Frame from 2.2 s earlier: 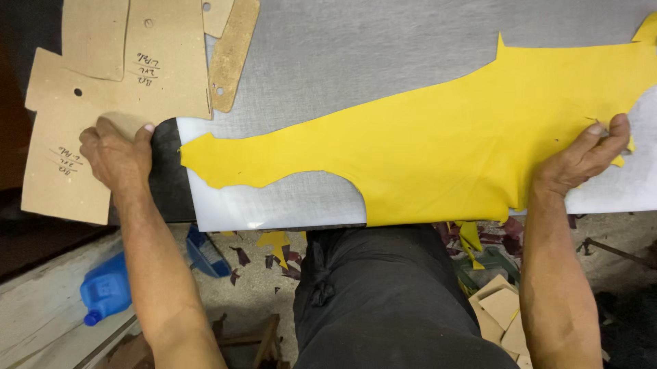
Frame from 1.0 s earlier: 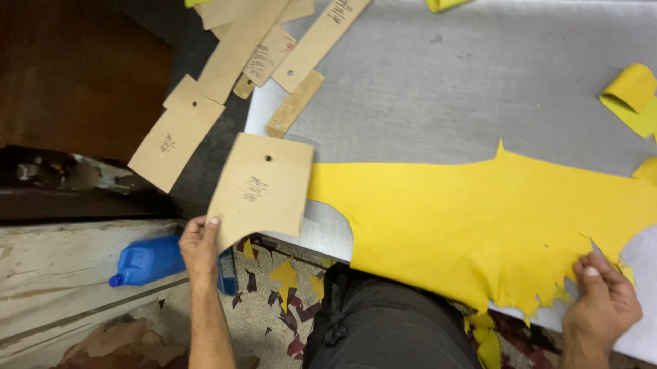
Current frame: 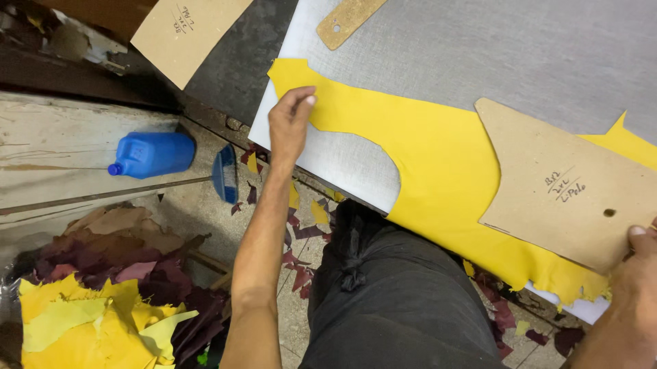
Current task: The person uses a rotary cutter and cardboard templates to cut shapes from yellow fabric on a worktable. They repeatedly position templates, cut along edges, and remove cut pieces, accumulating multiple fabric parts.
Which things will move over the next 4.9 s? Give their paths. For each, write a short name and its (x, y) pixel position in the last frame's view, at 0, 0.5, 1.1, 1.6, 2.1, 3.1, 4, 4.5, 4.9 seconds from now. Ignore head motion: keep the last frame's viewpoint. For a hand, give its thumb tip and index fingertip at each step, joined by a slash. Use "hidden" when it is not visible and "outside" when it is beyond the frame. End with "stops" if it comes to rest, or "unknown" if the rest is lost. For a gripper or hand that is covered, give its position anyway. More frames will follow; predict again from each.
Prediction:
cardboard template with curved edge: (570, 193) (446, 139) (451, 146) (457, 131) (539, 132) (539, 132) (501, 131) (502, 122) (502, 117)
large ragged yellow leather hide: (472, 195) (566, 196) (566, 196) (566, 196) (560, 192) (595, 178) (588, 176) stops
left hand: (311, 99)/(314, 89) (362, 126)/(362, 103) (370, 122)/(373, 103) (379, 115)/(378, 99) (352, 87)/(354, 68) (387, 77)/(394, 61) (408, 90)/(412, 69) (411, 79)/(416, 61) (412, 72)/(420, 60)
right hand: (639, 229)/(640, 223) (521, 169)/(531, 154) (531, 176)/(542, 163) (511, 171)/(518, 164) outside unknown

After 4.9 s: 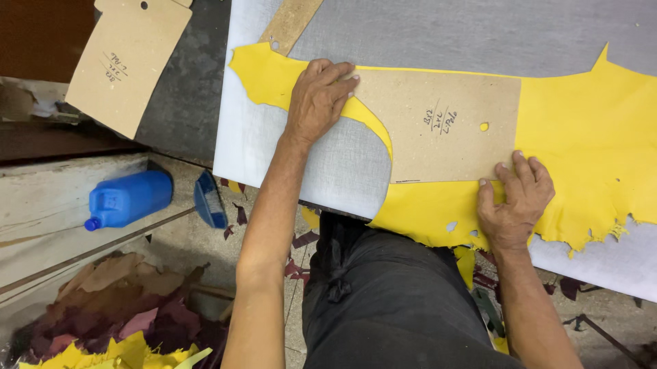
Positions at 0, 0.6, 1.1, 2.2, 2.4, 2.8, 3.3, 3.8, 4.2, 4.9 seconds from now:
slim metal cutting knife: outside outside outside outside outside outside (591, 193) (502, 185) (505, 188) (569, 159)
left hand: (352, 90)/(357, 78) (347, 87)/(356, 78) (352, 87)/(360, 75) (317, 102)/(322, 77) (283, 157)/(282, 142) (256, 232)/(250, 219) (339, 160)/(336, 141) (349, 85)/(354, 73) (349, 78)/(355, 71) (372, 95)/(385, 72)
right hand: (486, 184)/(500, 171) (490, 188)/(503, 173) (489, 184)/(503, 170) (551, 191)/(565, 172) outside unknown

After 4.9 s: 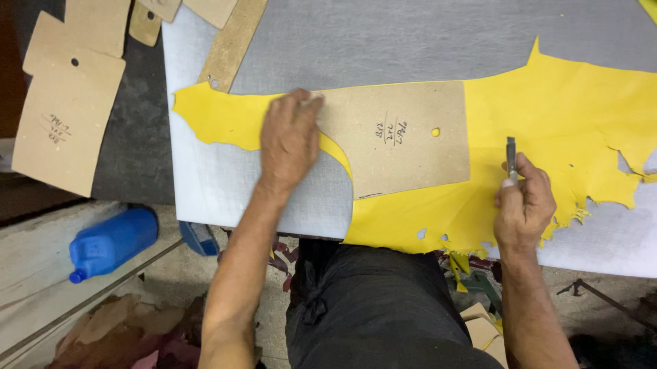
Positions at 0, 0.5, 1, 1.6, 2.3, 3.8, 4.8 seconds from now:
slim metal cutting knife: (511, 164) (493, 103) (482, 118) (506, 205) (300, 136) (281, 114) (396, 203)
left hand: (314, 123)/(321, 100) (445, 177)/(455, 111) (442, 178)/(453, 112) (417, 148)/(428, 110) (345, 101)/(350, 103) (350, 106)/(347, 102) (351, 124)/(345, 113)
right hand: (506, 179)/(511, 156) (486, 119)/(492, 93) (480, 138)/(480, 115) (501, 221)/(507, 203) (318, 158)/(322, 134) (312, 135)/(300, 118) (409, 219)/(406, 205)

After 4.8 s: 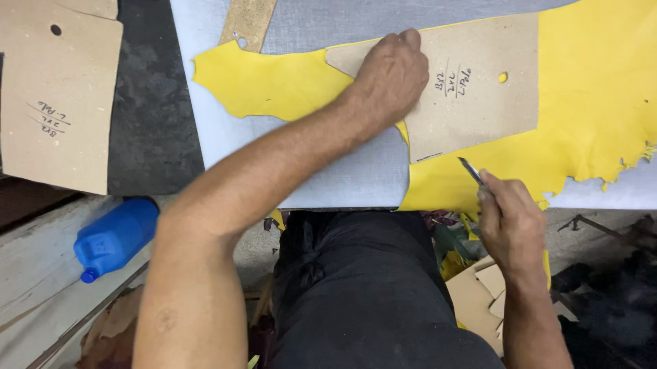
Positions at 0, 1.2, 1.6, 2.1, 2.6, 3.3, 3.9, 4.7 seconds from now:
cardboard template with curved edge: (460, 82) (460, 82) (460, 82) (460, 82) (460, 82) (486, 117) (487, 124) (497, 144)
large ragged yellow leather hide: (575, 113) (575, 113) (575, 113) (575, 113) (608, 96) (605, 115) (596, 97) (623, 98)
slim metal cutting knife: (475, 177) (538, 141) (557, 129) (558, 136) (578, 145) (571, 149) (585, 133) (584, 147)
left hand: (407, 85)/(399, 72) (404, 147)/(431, 54) (405, 150)/(427, 57) (419, 137)/(423, 64) (419, 131)/(422, 84) (424, 119)/(424, 61) (424, 131)/(418, 61) (440, 128)/(433, 58)
right hand: (485, 193)/(482, 177) (578, 156)/(546, 133) (600, 142)/(570, 120) (555, 144)/(564, 125) (549, 145)/(557, 128) (552, 154)/(555, 140) (557, 137)/(560, 128) (565, 145)/(575, 131)

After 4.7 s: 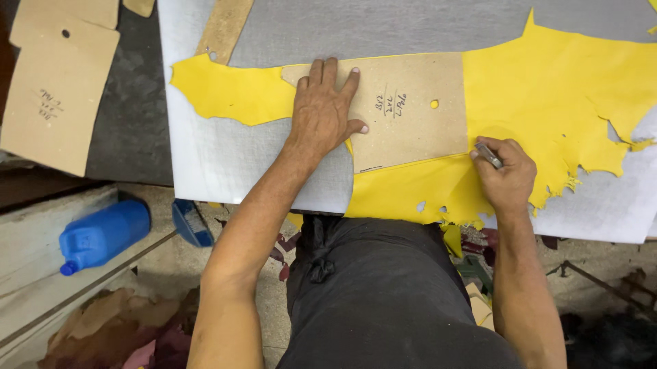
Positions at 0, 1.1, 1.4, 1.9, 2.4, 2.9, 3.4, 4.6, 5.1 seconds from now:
cardboard template with curved edge: (396, 109) (396, 109) (396, 109) (396, 109) (396, 109) (396, 109) (396, 109) (396, 109) (351, 100)
large ragged yellow leather hide: (529, 123) (507, 117) (513, 104) (486, 111) stops
slim metal cutting knife: (490, 156) (465, 107) (447, 99) (404, 95) (414, 105) (386, 137) (352, 159) (440, 141) (457, 120)
left hand: (366, 132)/(354, 71) (343, 196)/(326, 200) (402, 236)/(390, 230) (310, 137)/(311, 117) (312, 130)/(313, 88) (306, 124)/(307, 79) (299, 123)/(304, 74) (303, 107)/(309, 73) (327, 100)/(306, 46)
right hand: (475, 154)/(482, 142) (477, 113)/(473, 104) (465, 108)/(458, 97) (428, 104)/(411, 91) (433, 111)/(422, 101) (402, 138)/(382, 134) (376, 154)/(353, 154) (469, 145)/(448, 136) (442, 138)/(452, 134)

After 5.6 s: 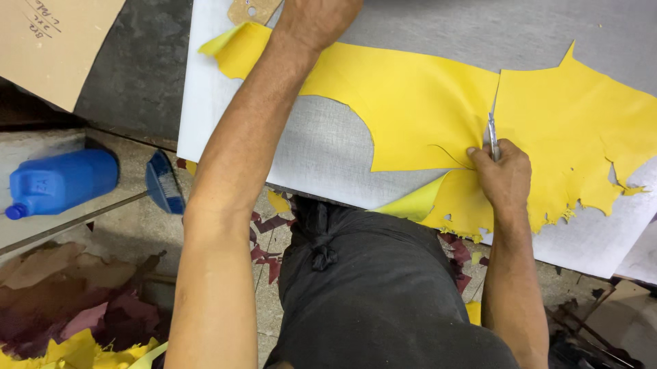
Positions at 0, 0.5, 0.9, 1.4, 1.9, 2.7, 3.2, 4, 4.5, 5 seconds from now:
large ragged yellow leather hide: (554, 138) (554, 138) (554, 138) (554, 138) (554, 138) (554, 138) (554, 138) (554, 138) (554, 138) (555, 114)
slim metal cutting knife: (493, 136) (501, 140) (509, 137) (507, 139) (596, 165) (565, 174) (410, 207) (550, 105) (531, 133) (581, 98)
yellow leather pattern panel: (421, 111) (438, 122) (437, 116) (437, 118) (494, 125) (512, 126) (438, 115) (430, 103) (428, 98) (435, 83)
small tapered yellow leather offcut: hidden (262, 59) (257, 59) (262, 63) (265, 66) (267, 73) stops
right hand: (475, 151)/(486, 162) (476, 149)/(486, 141) (480, 145)/(482, 146) (481, 145)/(480, 144) (555, 157)/(558, 154) (537, 174)/(533, 175) (402, 213)/(399, 212) (506, 107)/(514, 108) (500, 132)/(503, 131) (575, 98)/(603, 85)

